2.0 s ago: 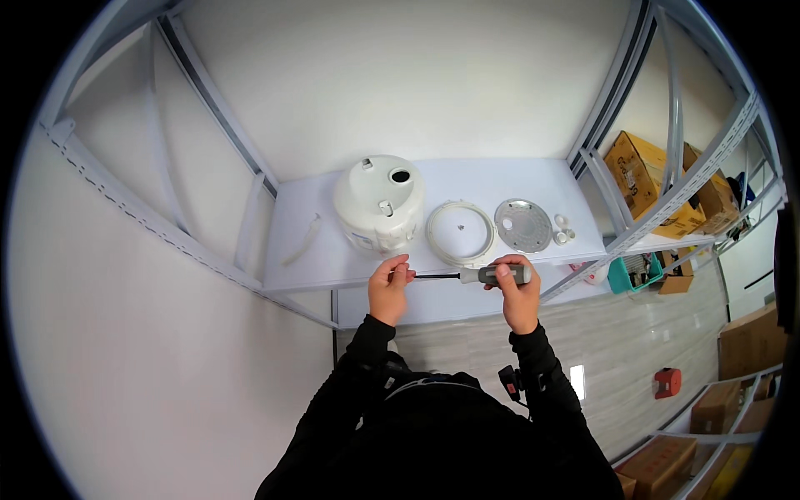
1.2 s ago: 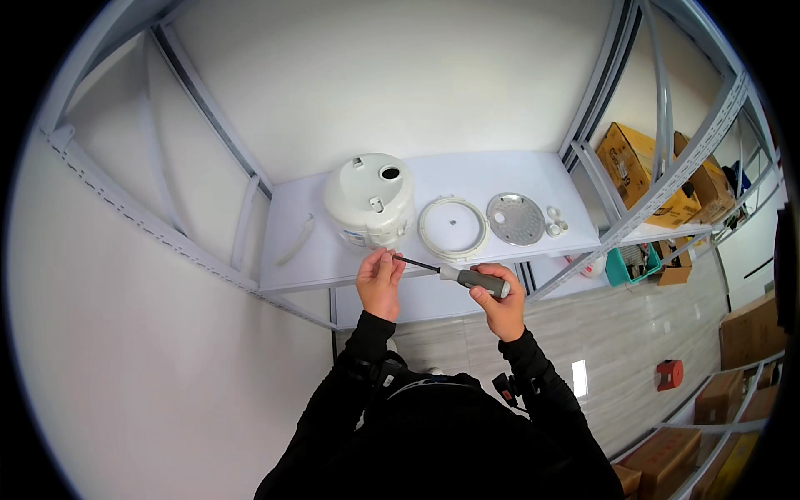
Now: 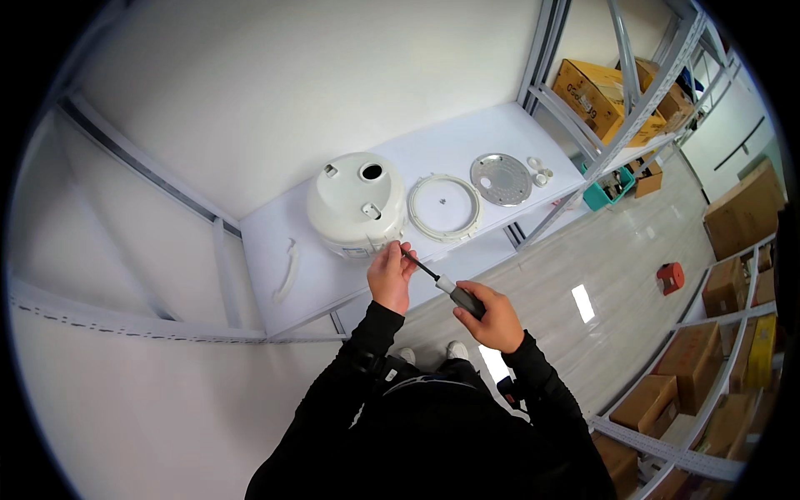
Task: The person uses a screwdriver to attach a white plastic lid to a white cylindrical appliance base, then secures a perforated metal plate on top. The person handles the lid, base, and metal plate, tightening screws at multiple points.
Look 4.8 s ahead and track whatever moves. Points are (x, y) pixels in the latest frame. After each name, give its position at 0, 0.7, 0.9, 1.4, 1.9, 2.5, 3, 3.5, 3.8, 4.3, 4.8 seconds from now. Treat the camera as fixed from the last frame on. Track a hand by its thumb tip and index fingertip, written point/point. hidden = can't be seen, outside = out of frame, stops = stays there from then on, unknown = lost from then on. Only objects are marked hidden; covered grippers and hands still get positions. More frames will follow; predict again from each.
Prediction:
left hand: (394, 245)/(399, 244) (396, 240)/(402, 243) (402, 244)/(407, 244) (431, 274)/(436, 261) (439, 278)/(443, 266) (434, 276)/(438, 268) (432, 272)/(436, 264) (433, 274)/(434, 264) (432, 269)/(434, 263) (429, 270)/(434, 260) (436, 267)/(434, 263)
right hand: (457, 311)/(461, 284) (443, 309)/(451, 282) (444, 304)/(451, 281) (455, 297)/(459, 286) (448, 305)/(459, 282) (445, 306)/(454, 284) (450, 300)/(458, 284) (447, 301)/(458, 279) (457, 290)/(447, 304) (454, 290)/(444, 291) (452, 289)/(444, 282)

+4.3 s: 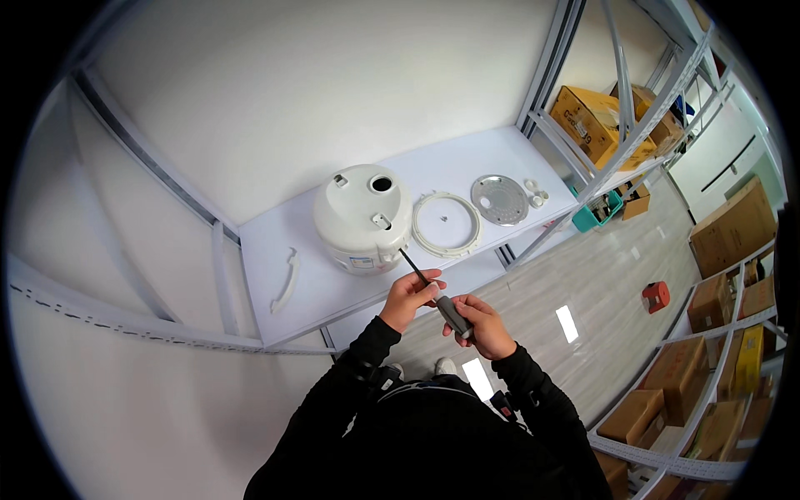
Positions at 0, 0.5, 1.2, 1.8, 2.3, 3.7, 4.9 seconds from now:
gray-handled screwdriver: (438, 296) (439, 293) (437, 291) (404, 204) (400, 187) (378, 186) (377, 180)
curved white plastic handle: (290, 281) (290, 281) (290, 281) (290, 281) (298, 274) (325, 228) (334, 219)
left hand: (434, 284)/(438, 274) (440, 282)/(437, 278) (441, 297)/(436, 283) (304, 304)/(296, 297) (302, 293)/(293, 288) (337, 249)/(316, 231) (346, 237)/(326, 225)
right hand: (458, 303)/(448, 305) (457, 303)/(448, 296) (461, 308)/(449, 295) (402, 226)/(410, 213) (402, 209)/(412, 191) (381, 206)/(380, 195) (382, 206)/(384, 201)

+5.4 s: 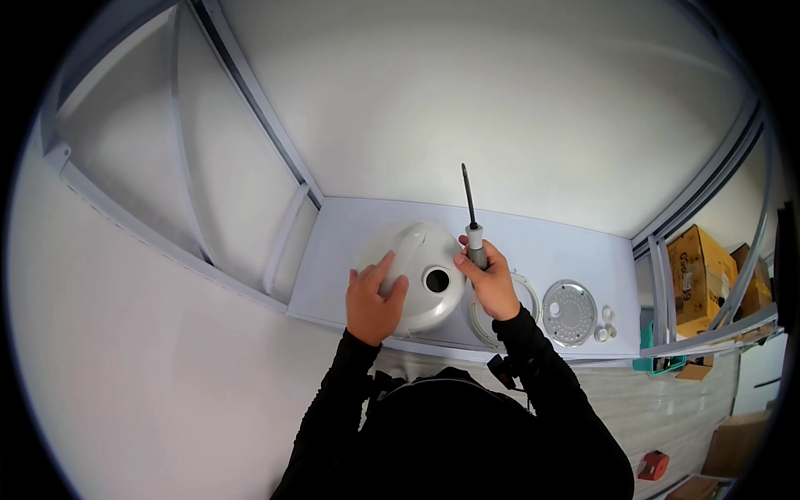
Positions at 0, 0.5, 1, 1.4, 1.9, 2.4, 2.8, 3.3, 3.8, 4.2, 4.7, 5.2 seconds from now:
gray-handled screwdriver: (474, 231) (468, 229) (471, 234) (478, 247) (470, 250) (456, 246) (457, 241) (467, 225) (465, 218) (455, 234) (432, 264) (433, 288)
white rice cooker base: (412, 287) (412, 288) (413, 288) (411, 291) (408, 295) (408, 291) (407, 287) (408, 281) (407, 279) (405, 274) (398, 273) (386, 274)
white rice cooker lid: (412, 272) (409, 272) (413, 271) (414, 272) (415, 275) (417, 269) (415, 265) (410, 260) (407, 260) (399, 252) (378, 256) (358, 248)
curved white plastic handle: (398, 256) (394, 255) (396, 257) (389, 262) (386, 266) (387, 263) (390, 258) (387, 258) (387, 253) (376, 243) (359, 245) hidden
left hand: (404, 281)/(392, 256) (400, 282)/(389, 257) (391, 291)/(386, 258) (378, 303)/(370, 269) (372, 306)/(360, 277) (380, 299)/(368, 270) (387, 290)/(373, 262) (391, 303)/(339, 268) (416, 323)/(370, 277) (398, 308)/(351, 274) (363, 295)/(333, 275) (349, 273)/(326, 246)
right hand: (454, 260)/(459, 250) (450, 268)/(458, 256) (449, 273)/(459, 261) (445, 290)/(457, 270) (441, 296)/(447, 268) (444, 288)/(439, 243) (445, 283)/(441, 238) (447, 268)/(447, 227) (449, 255)/(449, 223) (446, 270)/(439, 226) (431, 296)/(417, 249) (436, 301)/(429, 283)

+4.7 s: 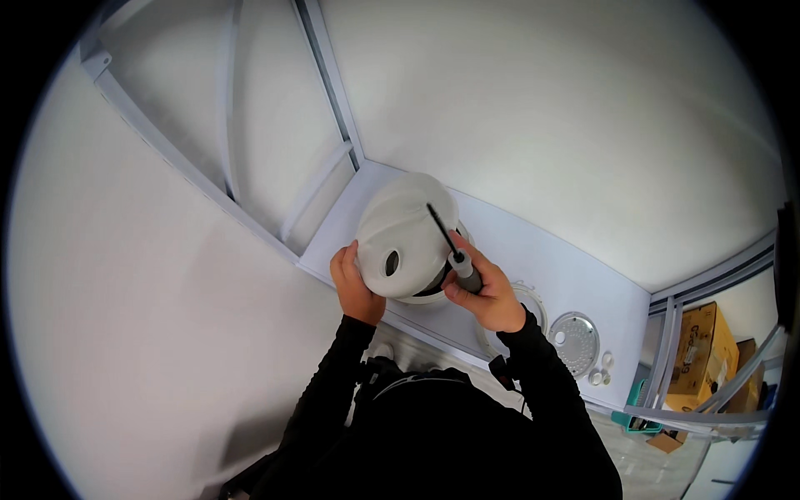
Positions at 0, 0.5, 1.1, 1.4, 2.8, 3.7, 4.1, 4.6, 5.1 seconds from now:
gray-handled screwdriver: (459, 259) (451, 282) (420, 309) (413, 315) (454, 292) (589, 375) (593, 371) (593, 366) (585, 361)
white rice cooker base: (421, 257) (408, 254) (431, 258) (442, 265) (444, 246) stops
white rice cooker lid: (408, 236) (382, 218) (417, 192) (445, 172) (472, 149) stops
small metal screw: hidden hidden hidden hidden hidden hidden (511, 312) (519, 308) (528, 303)
left hand: (378, 268)/(354, 240) (371, 243)/(356, 209) (404, 209)/(409, 191) (424, 191)/(439, 191) (404, 251)/(411, 232) (507, 318)/(508, 308) (506, 314)/(505, 311) (508, 314)/(507, 314) (531, 307)/(529, 304)
right hand: (448, 290)/(447, 238) (450, 296)/(450, 276) (433, 321)/(428, 304) (425, 329)/(423, 309) (445, 300)/(458, 290) (575, 378)/(585, 376) (579, 374)/(586, 373) (580, 371)/(588, 367) (578, 374)/(588, 364)

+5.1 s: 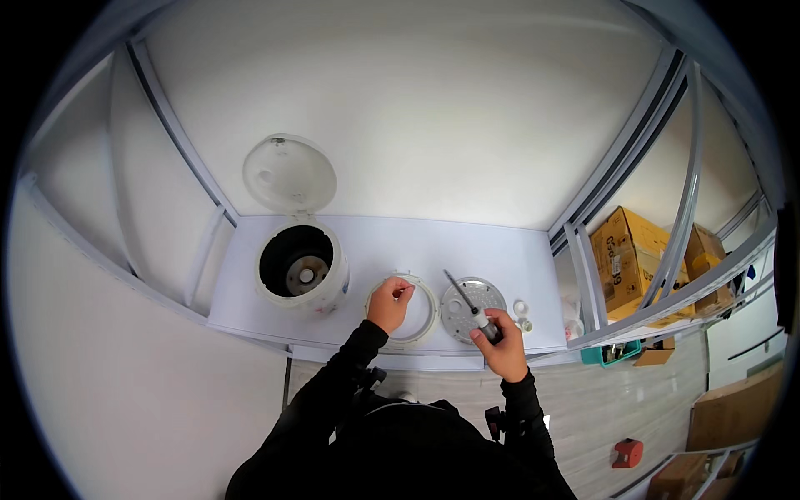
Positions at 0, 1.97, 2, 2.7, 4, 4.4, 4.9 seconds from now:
gray-handled screwdriver: (478, 315) (340, 249) (335, 247) (313, 242) stops
small metal screw: (408, 287) (311, 204) (306, 203) (292, 195) stops
left hand: (410, 290)/(408, 289) (334, 253)/(341, 245) (333, 251)/(340, 244) (315, 242)/(325, 238) (314, 245)/(327, 234) (308, 238)/(322, 229) (308, 239)/(322, 228)
right hand: (475, 330)/(483, 317) (346, 280)/(347, 263) (340, 278)/(341, 262) (297, 272)/(303, 251) (293, 264)/(305, 245) (296, 263)/(309, 255) (294, 265)/(311, 249)

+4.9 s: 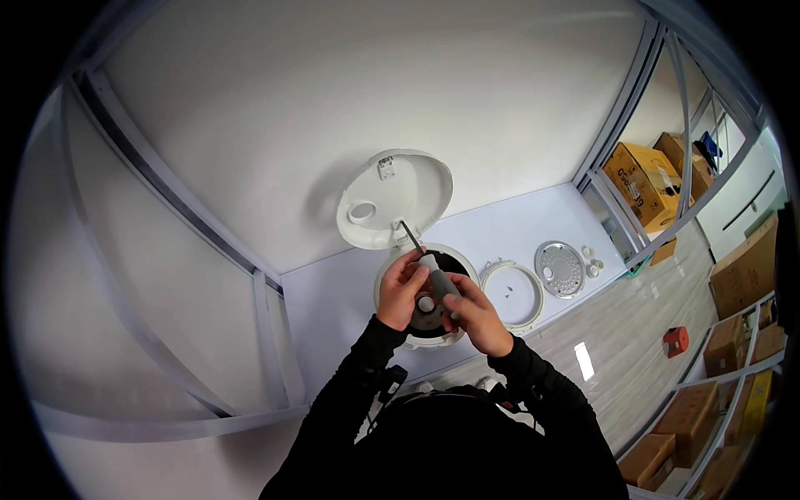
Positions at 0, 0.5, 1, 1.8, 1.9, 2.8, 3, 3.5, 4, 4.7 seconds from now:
gray-handled screwdriver: (431, 266) (431, 267) (432, 268) (499, 278) (526, 267) (600, 258) (600, 258) (583, 270) (577, 273) (578, 278)
small metal screw: hidden hidden hidden hidden hidden hidden hidden (523, 256) (534, 256) (538, 263)
left hand: (422, 266)/(424, 250) (424, 268)/(429, 254) (420, 268)/(427, 253) (443, 282)/(443, 264) (466, 288)/(465, 271) (491, 302)/(485, 299) (487, 300)/(483, 300) (522, 259)/(517, 256) (532, 259)/(531, 255) (536, 263)/(534, 261)
right hand: (446, 299)/(440, 275) (445, 290)/(435, 287) (452, 288)/(441, 276) (514, 305)/(519, 269) (531, 296)/(539, 265) (606, 279)/(605, 262) (607, 278)/(605, 262) (594, 288)/(590, 271) (588, 289)/(584, 271) (597, 286)/(584, 275)

